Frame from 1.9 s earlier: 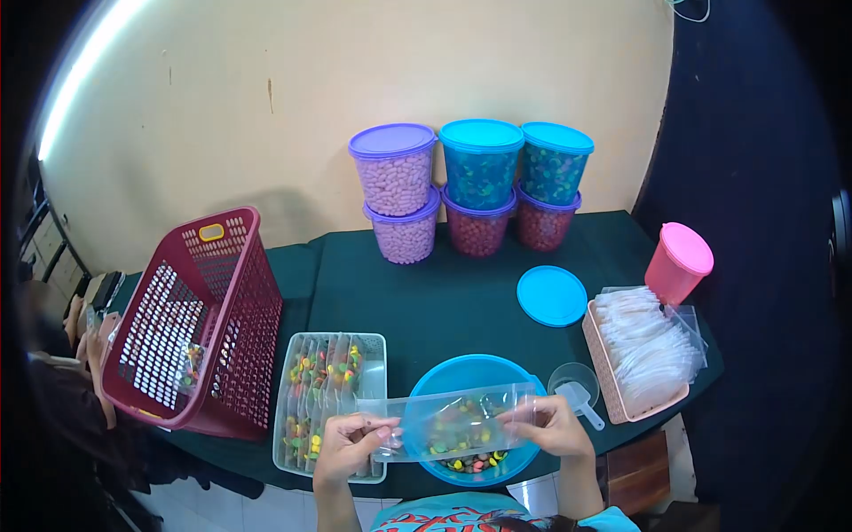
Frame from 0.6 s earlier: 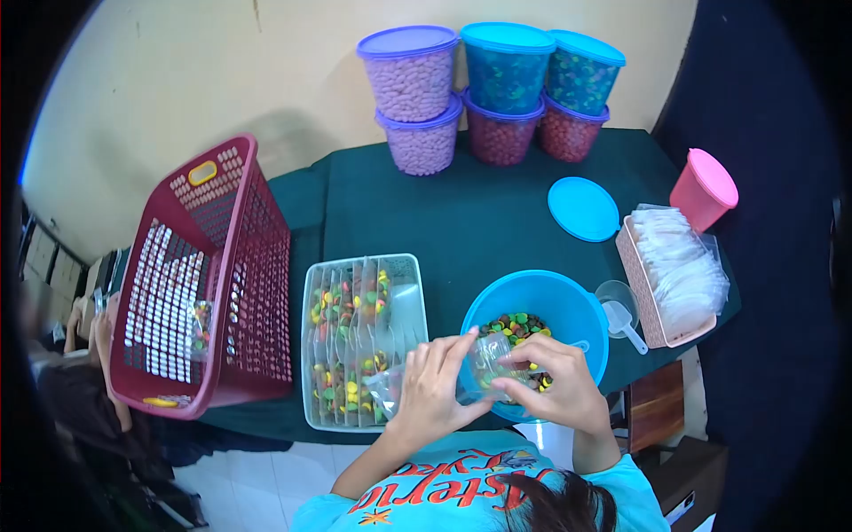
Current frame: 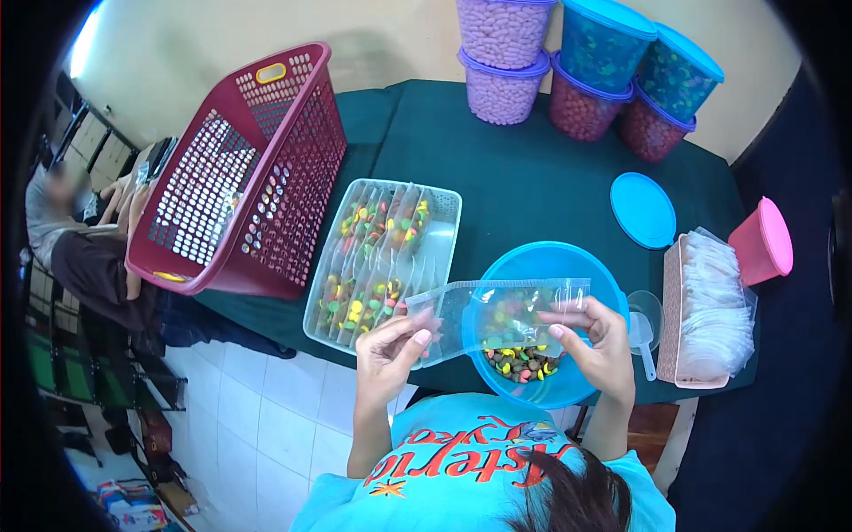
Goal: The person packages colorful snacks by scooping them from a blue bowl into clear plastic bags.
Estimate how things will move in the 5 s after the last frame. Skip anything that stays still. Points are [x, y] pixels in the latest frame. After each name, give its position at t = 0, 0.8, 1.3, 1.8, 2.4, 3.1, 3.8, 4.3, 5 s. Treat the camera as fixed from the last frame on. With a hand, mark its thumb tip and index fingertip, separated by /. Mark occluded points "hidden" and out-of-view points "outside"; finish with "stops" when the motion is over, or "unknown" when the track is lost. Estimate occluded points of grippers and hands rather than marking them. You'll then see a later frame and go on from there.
clear plastic zip bag: [495, 317] [500, 319] [474, 319] [461, 358] [466, 410] [469, 408] [487, 346] [501, 351] [467, 357]
translucent plastic scoop: hidden hidden [572, 335] [552, 298] [550, 301] [548, 334] [577, 321] [549, 352] [584, 293]
left hand: [424, 332]/[427, 315] [536, 364]/[543, 280] [472, 378]/[494, 290] [452, 405]/[489, 326] [475, 451]/[485, 367] [486, 454]/[480, 368] [500, 391]/[493, 314] [516, 394]/[516, 318] [487, 392]/[478, 309]
right hand: [555, 329]/[560, 320] [547, 337]/[546, 335] [572, 313]/[585, 308] [568, 312]/[570, 296] [554, 311]/[561, 305] [554, 332]/[555, 333] [588, 308]/[604, 311] [570, 353]/[587, 340] [603, 288]/[610, 282]

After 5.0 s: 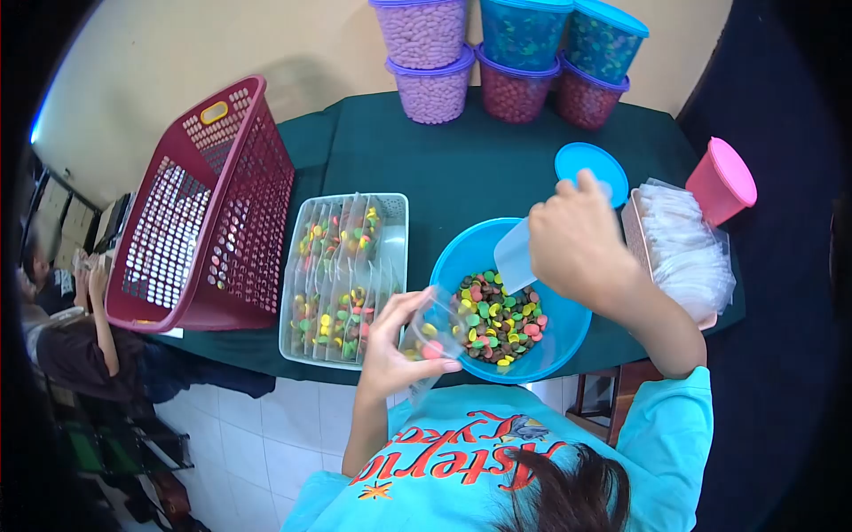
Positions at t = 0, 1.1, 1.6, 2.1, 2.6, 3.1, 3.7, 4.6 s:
clear plastic zip bag: [429, 339] [402, 347] [412, 335] [464, 350] [481, 348] [480, 351] [457, 334] [541, 337]
translucent plastic scoop: [524, 250] [510, 331] [503, 314] [542, 241] [512, 250] [496, 248] [550, 263] hidden
left hand: [456, 370]/[430, 291] [340, 330]/[399, 296] [362, 288]/[432, 279] [440, 284]/[512, 306] [451, 279]/[512, 290] [441, 292]/[491, 297] [411, 286]/[458, 279] [419, 291]/[419, 256]
right hand: [546, 244]/[553, 238] [520, 315]/[517, 313] [516, 302]/[507, 299] [565, 217]/[560, 219] [531, 221]/[524, 217] [510, 213]/[502, 209] [571, 236]/[574, 232] [568, 366]/[564, 331]

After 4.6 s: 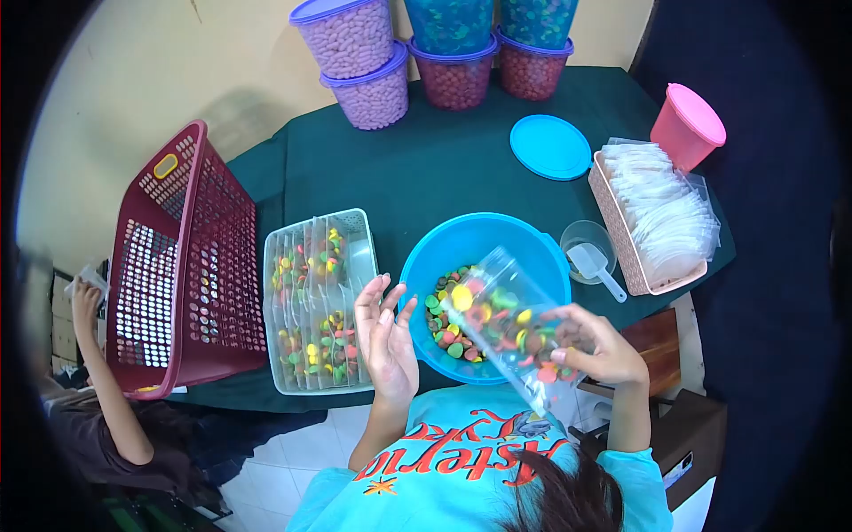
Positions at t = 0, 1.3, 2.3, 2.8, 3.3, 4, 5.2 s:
clear plastic zip bag: [519, 332] [530, 315] [531, 250] [563, 277] [564, 262] [507, 262] [570, 282]
left hand: [381, 314]/[375, 277] [487, 308]/[484, 275] [411, 277]/[381, 263] [435, 296]/[405, 279] [438, 296]/[410, 281] [467, 257]/[472, 241] [561, 289]/[559, 277]
right hand: [552, 357]/[542, 321] [562, 307]/[543, 277] [568, 264]/[533, 224] [592, 276]/[555, 242] [597, 269]/[560, 234] [523, 225]/[505, 208] [569, 285]/[573, 259]

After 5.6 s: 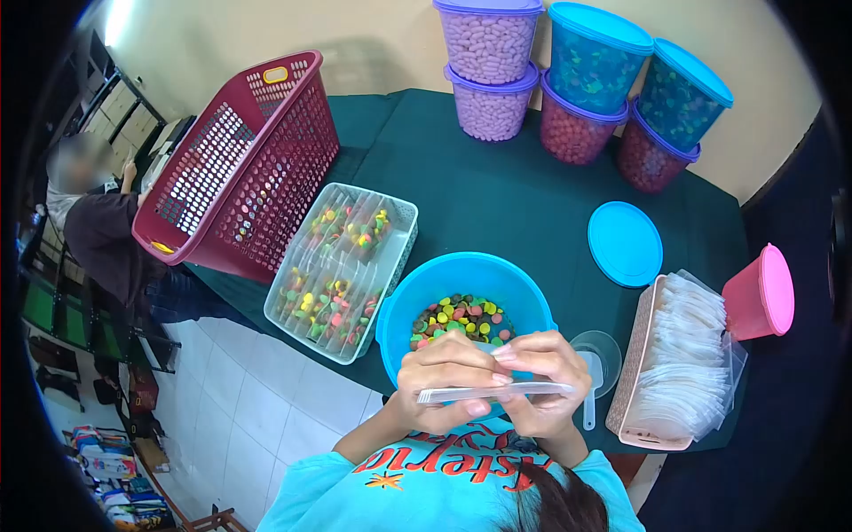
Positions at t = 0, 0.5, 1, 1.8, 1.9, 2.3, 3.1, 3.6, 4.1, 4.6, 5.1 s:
clear plastic zip bag: [495, 390] [496, 446] [479, 434] [395, 221] [395, 224] [393, 238] [373, 241] [382, 240] stops
left hand: [491, 402]/[500, 384] [448, 458]/[449, 455] [382, 445]/[367, 441] [285, 356]/[300, 332] [278, 352]/[294, 330] [259, 341]/[282, 323] [273, 366]/[292, 349] [375, 515]/[399, 499] outside [642, 457]/[651, 437] [642, 438]/[642, 431]
right hand: [487, 388]/[502, 359] [493, 470]/[517, 463] [499, 454]/[500, 430] [354, 224]/[349, 218] [355, 227]/[354, 226] [353, 252]/[350, 251] [345, 242]/[332, 222] [398, 509]/[401, 495] outside [620, 510]/[629, 500] [661, 478]/[668, 467]

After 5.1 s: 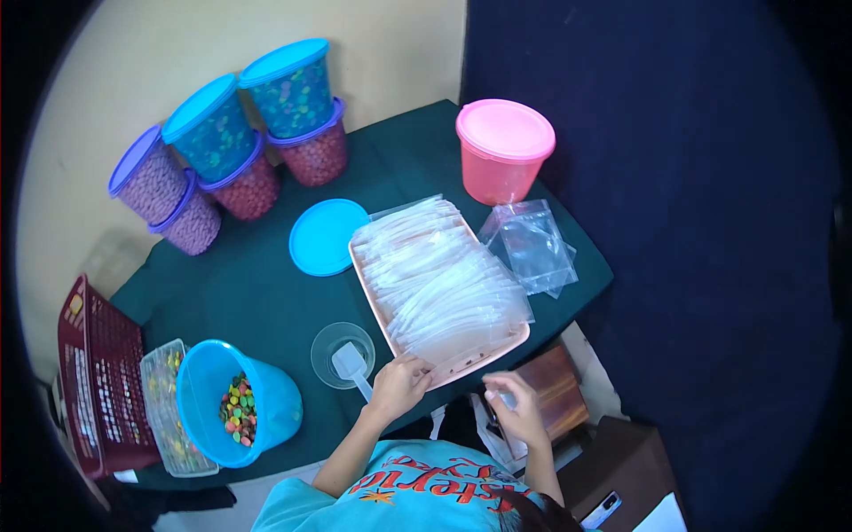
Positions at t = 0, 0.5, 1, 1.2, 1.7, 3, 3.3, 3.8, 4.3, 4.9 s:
translucent plastic scoop: [262, 409] [262, 409] [262, 409] [262, 409] [262, 409] [262, 409] [258, 410] [261, 372] [262, 371] [262, 417]
clear plastic zip bag: [466, 354] [455, 352] [390, 420] [358, 454] [285, 493] [211, 495] [202, 481] [189, 470] [180, 460] [183, 465]
left hand: [430, 378]/[429, 372] [412, 390]/[410, 381] [348, 453]/[345, 447] [317, 474]/[305, 470] [301, 526]/[302, 519] [234, 492]/[184, 472] [232, 492]/[183, 462] [207, 495]/[180, 449] [184, 485]/[180, 438] [194, 488]/[179, 447]
right hand: [491, 395]/[489, 381] [488, 353]/[485, 343] [445, 389]/[433, 389] [407, 421]/[401, 420] [306, 531]/[312, 524] [203, 463]/[199, 455] [251, 421]/[241, 407] [260, 394]/[249, 371] [254, 391]/[256, 383] [239, 410]/[243, 408]

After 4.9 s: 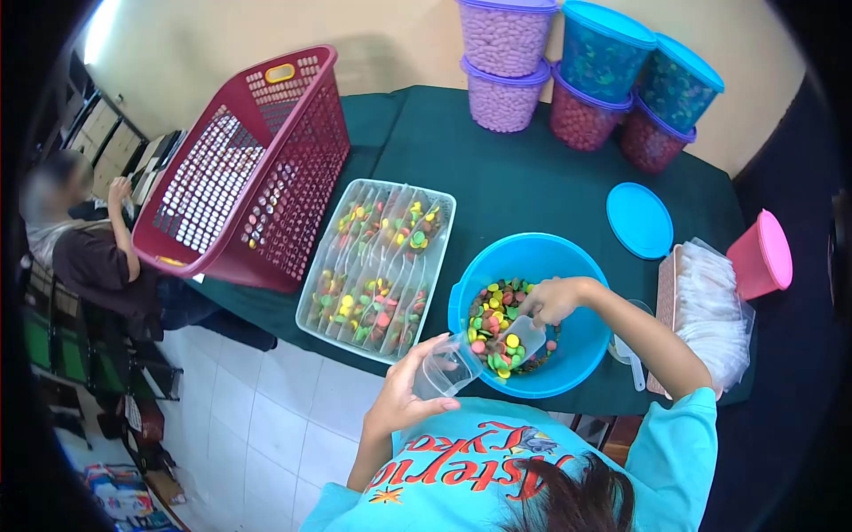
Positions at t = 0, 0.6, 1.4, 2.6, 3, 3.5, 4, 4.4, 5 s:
translucent plastic scoop: [519, 340] [503, 335] [504, 324] [515, 314] [506, 322] [513, 330] [531, 318] [487, 332] [549, 322]
clear plastic zip bag: [446, 367] [457, 382] [460, 354] [454, 374] [455, 377] [443, 371] [462, 353] [457, 350] [376, 348]
left hand: [461, 412]/[443, 336] [482, 417]/[446, 349] [484, 393]/[464, 311] [480, 416]/[435, 327] [482, 418]/[434, 331] [462, 412]/[444, 331] [477, 395]/[462, 312] [480, 387]/[468, 305] [293, 333]/[375, 284]
right hand: [539, 328]/[524, 323] [521, 325]/[508, 319] [529, 316]/[534, 294] [528, 317]/[517, 291] [526, 325]/[507, 303] [531, 321]/[511, 306] [558, 307]/[562, 294] [512, 333]/[519, 315] [561, 324]/[559, 307]

